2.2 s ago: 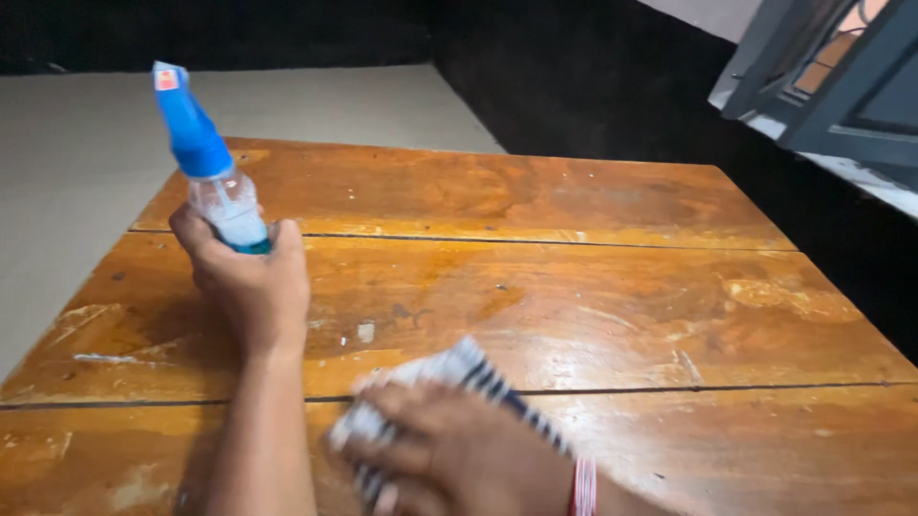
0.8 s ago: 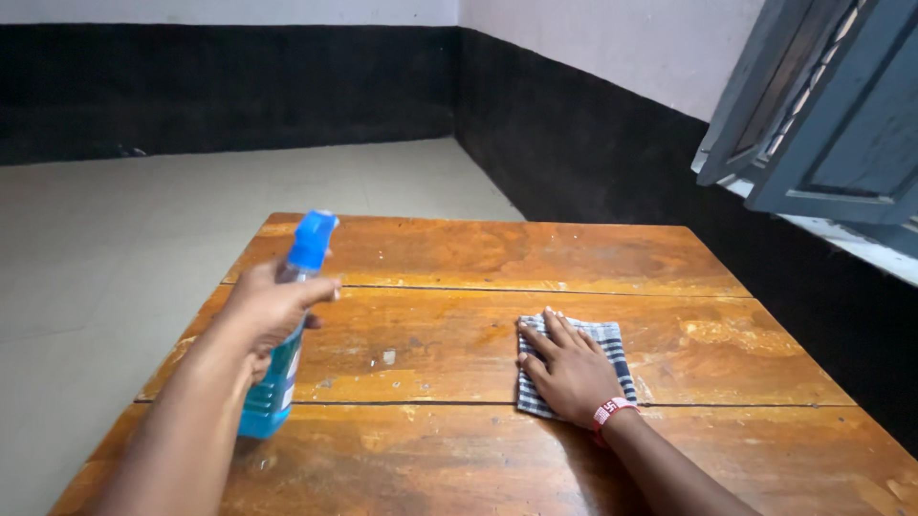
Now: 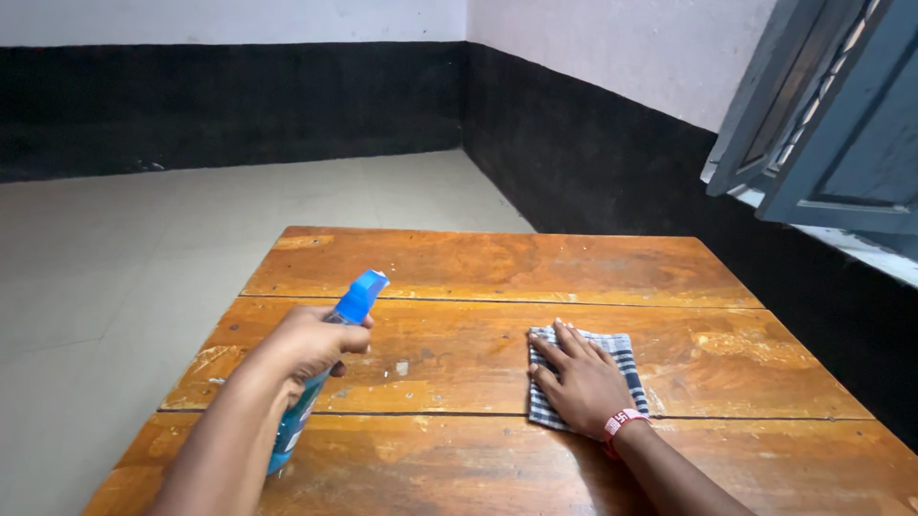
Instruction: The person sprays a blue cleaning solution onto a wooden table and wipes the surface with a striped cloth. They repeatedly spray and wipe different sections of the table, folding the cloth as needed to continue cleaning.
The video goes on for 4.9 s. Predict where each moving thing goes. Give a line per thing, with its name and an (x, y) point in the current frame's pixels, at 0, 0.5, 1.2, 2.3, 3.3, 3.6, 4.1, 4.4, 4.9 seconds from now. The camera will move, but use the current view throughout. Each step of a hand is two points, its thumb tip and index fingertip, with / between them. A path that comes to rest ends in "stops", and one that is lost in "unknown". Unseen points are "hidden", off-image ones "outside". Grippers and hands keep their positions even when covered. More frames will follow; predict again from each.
blue spray bottle: (318, 373) (319, 354) (272, 331) (143, 407) (159, 303) (150, 292) (185, 290) (214, 294) (236, 273)
navy and white striped cloth: (585, 380) (586, 381) (583, 379) (583, 376) (458, 344) (431, 316) (285, 439) (508, 342) (525, 375)
left hand: (368, 343)/(368, 333) (365, 320)/(364, 310) (307, 287)/(301, 272) (207, 414)/(222, 393) (190, 270)/(178, 252) (180, 260)/(167, 245) (212, 256)/(198, 241) (234, 259)/(219, 245) (268, 249)/(225, 257)
right hand: (533, 367)/(534, 333) (534, 370)/(534, 336) (531, 369)/(533, 336) (534, 368)/(533, 334) (409, 337)/(412, 309) (379, 305)/(395, 280) (246, 478)/(222, 439) (461, 342)/(457, 309) (511, 399)/(497, 386)

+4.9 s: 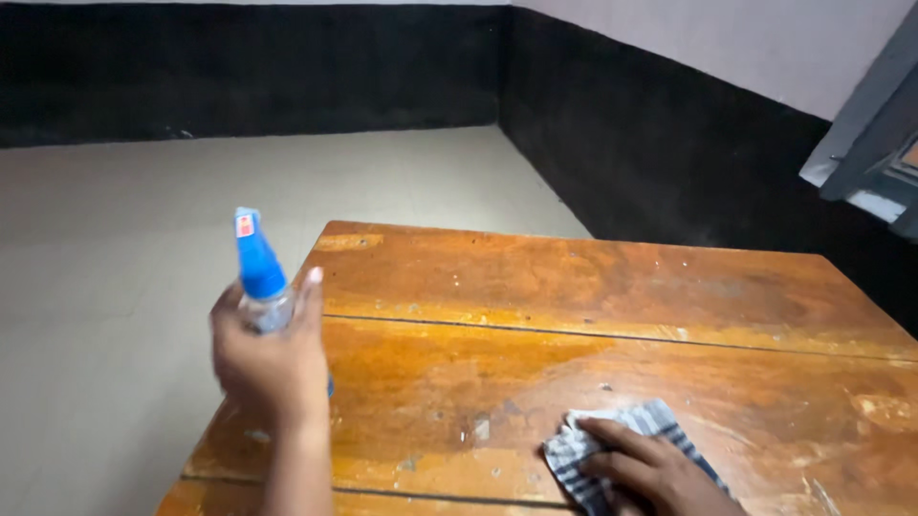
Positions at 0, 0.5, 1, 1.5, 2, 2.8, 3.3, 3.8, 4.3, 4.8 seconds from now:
blue spray bottle: (270, 312) (307, 301) (307, 300) (306, 298) (303, 314) (307, 300) (313, 283) (315, 291) (451, 313) (451, 313)
navy and white striped cloth: (631, 459) (629, 326) (423, 350) (481, 263) (390, 282) (517, 366) (664, 408) (749, 416) (758, 409) (783, 407)
left hand: (313, 282)/(257, 289) (341, 309)/(303, 319) (340, 306)/(293, 306) (341, 304)/(300, 312) (334, 310)/(293, 320) (346, 317)/(305, 320) (346, 311)/(301, 308) (345, 304)/(309, 293) (468, 302)/(440, 294) (513, 339)/(503, 335)
right hand: (612, 490)/(591, 469) (599, 305)/(599, 300) (379, 380)/(357, 347) (440, 247)/(455, 229) (342, 283)/(345, 256) (477, 380)/(479, 339) (624, 411)/(627, 365) (678, 408)/(687, 375) (709, 402)/(696, 360) (724, 386)/(731, 356)

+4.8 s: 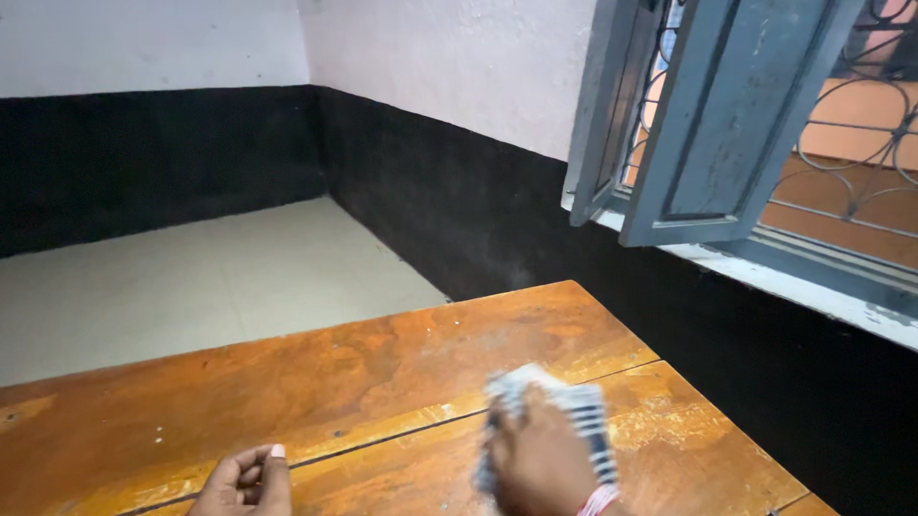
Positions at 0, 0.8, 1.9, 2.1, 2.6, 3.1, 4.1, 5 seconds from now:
navy and white striped cloth: (548, 437) (570, 409) (488, 462) (420, 497) (543, 420) (472, 459) (570, 405) (555, 405)
left hand: (276, 455)/(265, 452) (283, 450)/(275, 452) stops
right hand: (494, 436)/(500, 397) (521, 393)/(540, 359) (438, 502)/(453, 433) outside/(354, 486) (482, 424)/(497, 382) (419, 467)/(416, 393) (503, 410)/(526, 366) (493, 409)/(502, 372)

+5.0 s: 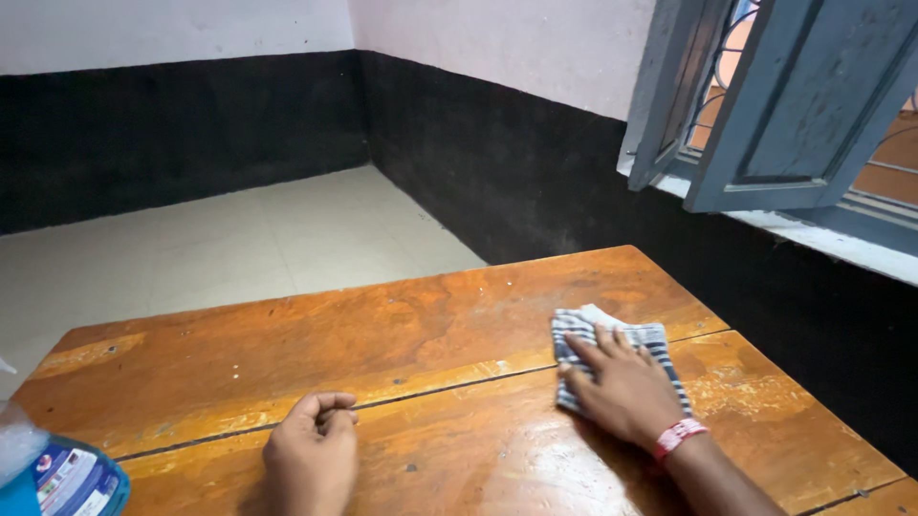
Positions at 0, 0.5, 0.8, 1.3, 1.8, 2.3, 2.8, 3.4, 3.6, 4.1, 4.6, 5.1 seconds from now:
navy and white striped cloth: (617, 368) (492, 488) (746, 397) (490, 460) (620, 327) (460, 464) (647, 322) (398, 374) (521, 311) (605, 369) (553, 434) (541, 477)
left hand: (338, 414)/(346, 403) (334, 413)/(340, 403) (344, 409)/(350, 401) (340, 412)/(344, 403) (330, 393)/(313, 388) (312, 392)/(301, 387) (318, 391)/(326, 401) (313, 394)/(326, 398) (313, 395)/(327, 396) (329, 389)/(330, 395) (328, 391)/(335, 397) (472, 482)/(446, 496)
right hand: (552, 369)/(559, 335) outside/(453, 511) (679, 399)/(690, 353) (447, 507)/(422, 443) (568, 336)/(576, 296) outside/(394, 467) (597, 320)/(607, 288) (352, 407)/(344, 355) (478, 315)/(490, 283) (567, 372)/(558, 341) (629, 318)/(562, 336) (588, 461)/(578, 421)

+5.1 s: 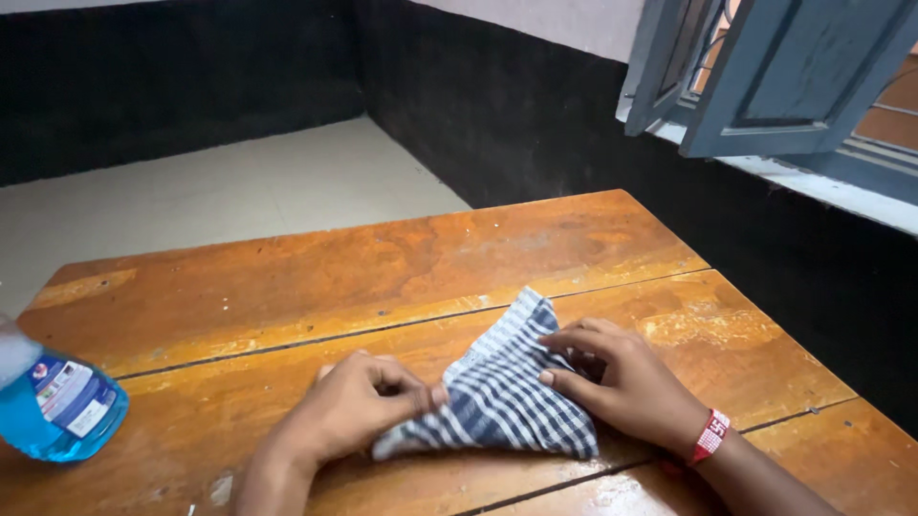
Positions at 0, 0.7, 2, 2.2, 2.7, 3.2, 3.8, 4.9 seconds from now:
navy and white striped cloth: (502, 390) (511, 354) (504, 364) (493, 366) (502, 371) (512, 372) (508, 372) (538, 367)
left hand: (437, 393)/(415, 407) (494, 373)/(498, 296) (436, 357)/(390, 328) (388, 360)/(336, 352) (390, 365)/(379, 346) (409, 348)/(386, 337) (422, 338)/(401, 322) (561, 336)/(550, 292)
right hand: (546, 374)/(541, 342) (499, 414)/(532, 314) (610, 320)/(624, 301) (581, 338)/(586, 290) (591, 350)/(587, 326) (606, 326)/(611, 327) (609, 338)/(603, 331) (620, 291)/(605, 267)

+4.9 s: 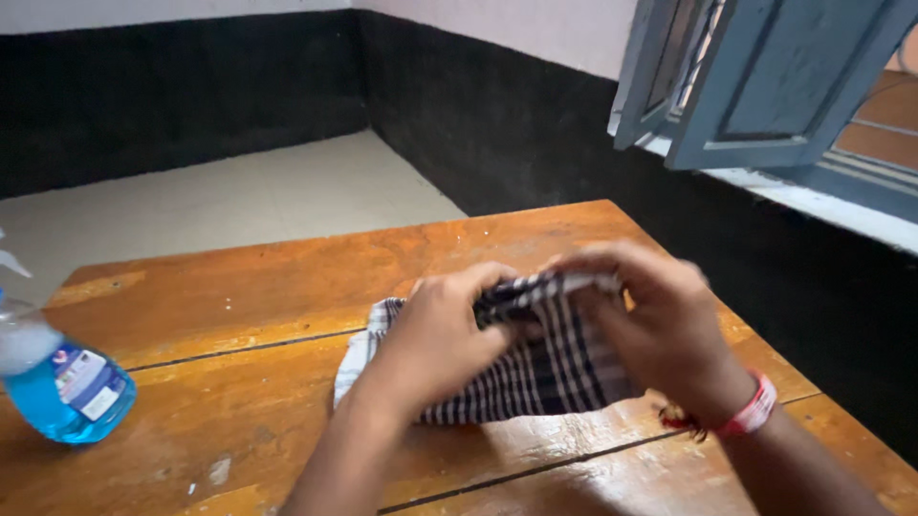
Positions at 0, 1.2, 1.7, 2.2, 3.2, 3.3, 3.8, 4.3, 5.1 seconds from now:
navy and white striped cloth: (509, 358) (490, 309) (479, 297) (470, 242) (470, 469) (464, 473) (446, 445) (473, 429) (372, 426)
left hand: (530, 330)/(523, 290) (266, 223)/(274, 216) (220, 176)/(245, 203) (210, 141)/(220, 139) (412, 403)/(406, 371) (448, 424)/(435, 388) (437, 414)/(405, 351) (391, 364)/(359, 328) (347, 345)/(325, 335)
right hand: (583, 288)/(569, 266) (710, 222)/(689, 205) (743, 202)/(707, 202) (746, 145)/(703, 123) (541, 374)/(533, 360) (489, 428)/(477, 401) (465, 449)/(448, 391) (592, 382)/(582, 336) (387, 437)/(380, 426)

